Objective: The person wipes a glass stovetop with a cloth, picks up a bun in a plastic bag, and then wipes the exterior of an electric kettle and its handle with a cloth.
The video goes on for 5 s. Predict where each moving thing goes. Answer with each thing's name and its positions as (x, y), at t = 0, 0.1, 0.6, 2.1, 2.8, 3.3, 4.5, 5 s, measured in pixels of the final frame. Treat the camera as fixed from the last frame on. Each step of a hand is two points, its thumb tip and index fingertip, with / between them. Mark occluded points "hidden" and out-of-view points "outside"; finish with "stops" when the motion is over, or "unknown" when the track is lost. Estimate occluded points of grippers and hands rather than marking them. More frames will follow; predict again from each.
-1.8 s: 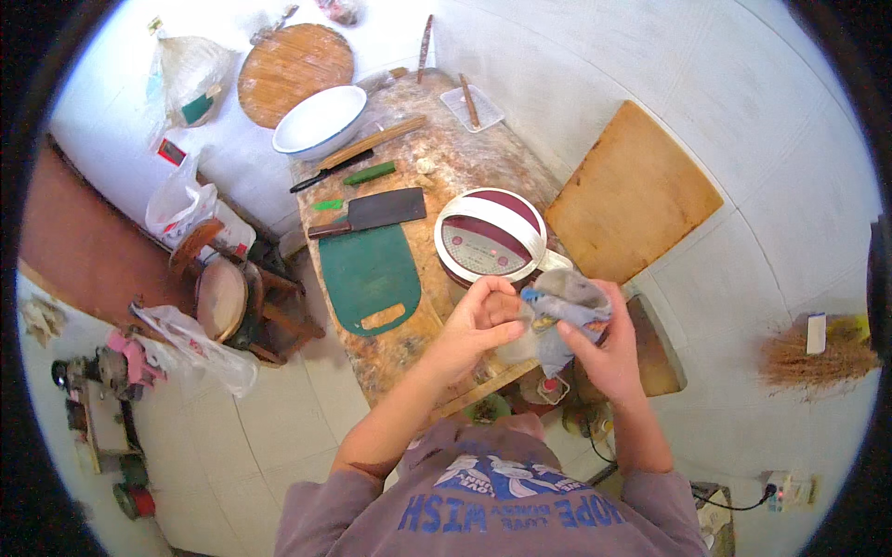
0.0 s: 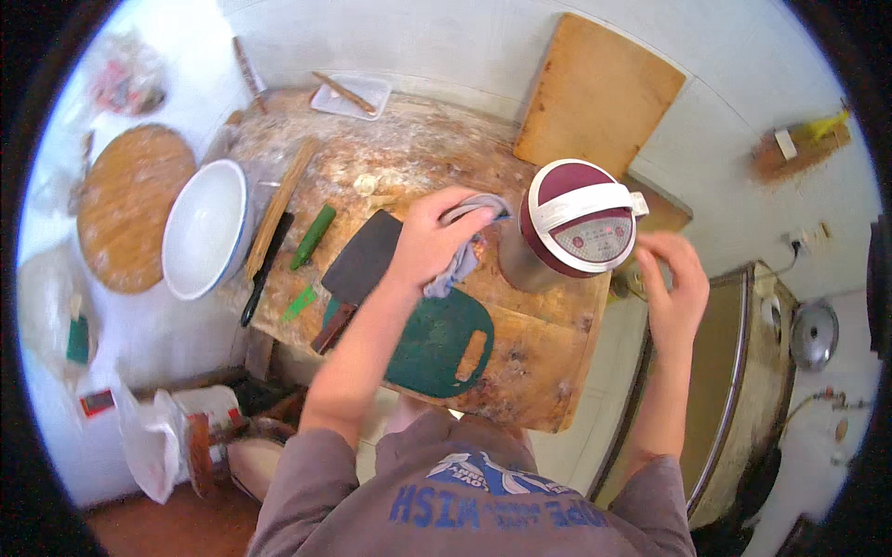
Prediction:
grey-blue cloth: (463, 240) (486, 225) (489, 217) (486, 221) (492, 223) (519, 228) (499, 233) (509, 242)
left hand: (489, 215)/(494, 208) (523, 223)/(528, 208) (532, 214)/(541, 204) (524, 211)/(534, 204) (523, 216)/(535, 211) (548, 225)/(541, 207) (535, 224)/(551, 192) (540, 206)/(543, 199)
right hand: (641, 252)/(643, 239) (614, 226)/(617, 190) (602, 221)/(590, 184) (599, 221)/(591, 185) (599, 223)/(591, 183) (601, 223)/(592, 183) (591, 221)/(588, 185) (585, 222)/(586, 188)

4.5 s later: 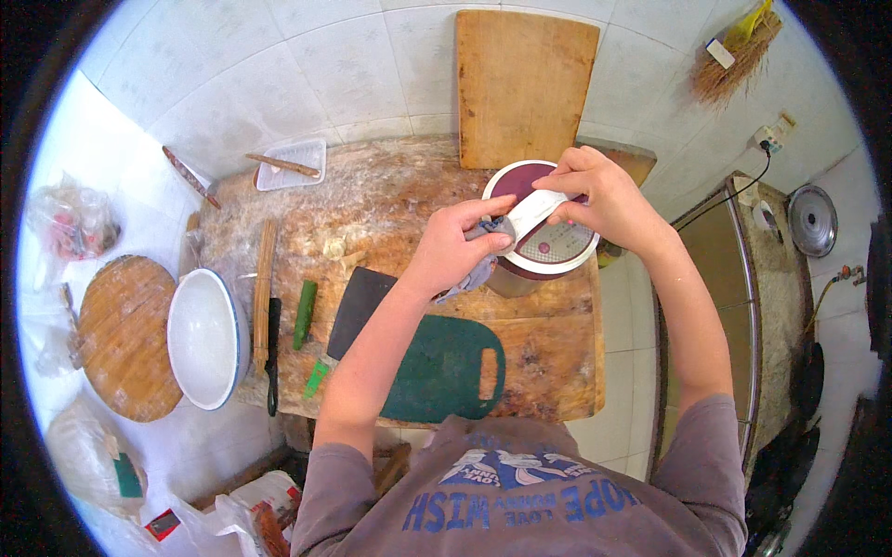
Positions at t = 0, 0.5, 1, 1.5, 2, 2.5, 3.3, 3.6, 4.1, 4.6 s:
grey-blue cloth: (474, 262) (486, 266) (464, 254) (493, 263) (486, 239) (489, 247) (497, 221) (501, 217) (505, 223) (484, 257)
left hand: (505, 241)/(510, 203) (504, 221)/(505, 213) (495, 204)/(498, 203) (521, 232)/(515, 206) (514, 188)/(508, 194) (534, 220)/(526, 209) (542, 206)/(520, 198) (552, 193)/(530, 182) (536, 210)/(517, 200) (518, 222)/(495, 216)

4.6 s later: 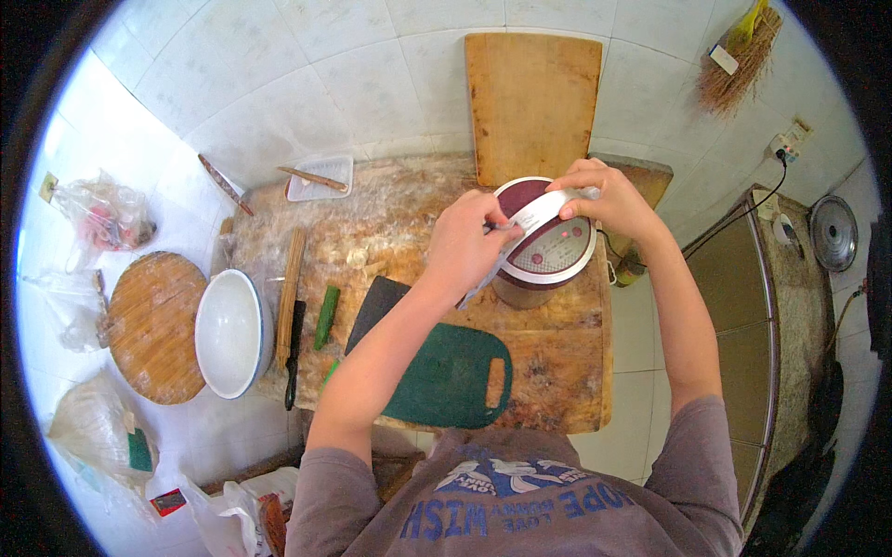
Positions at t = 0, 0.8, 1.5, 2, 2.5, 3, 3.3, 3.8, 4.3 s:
grey-blue cloth: (485, 267) (527, 212) (489, 247) (533, 200) (529, 188) (504, 260) (497, 268) (511, 199) (554, 283)
left hand: (518, 235)/(496, 229) (566, 196)/(552, 180) (526, 222)/(509, 210) (562, 199)/(547, 181) (562, 169)/(547, 159) (521, 221)/(519, 210) (526, 241)/(516, 227) (566, 188)/(558, 178) (423, 261)/(409, 237)
right hand: (562, 220)/(555, 192) (559, 222)/(560, 173) (560, 221)/(564, 163) (557, 225)/(574, 159) (555, 224)/(577, 152) (564, 228)/(554, 195) (568, 227)/(560, 190) (576, 217)/(577, 180) (566, 297)/(567, 262)

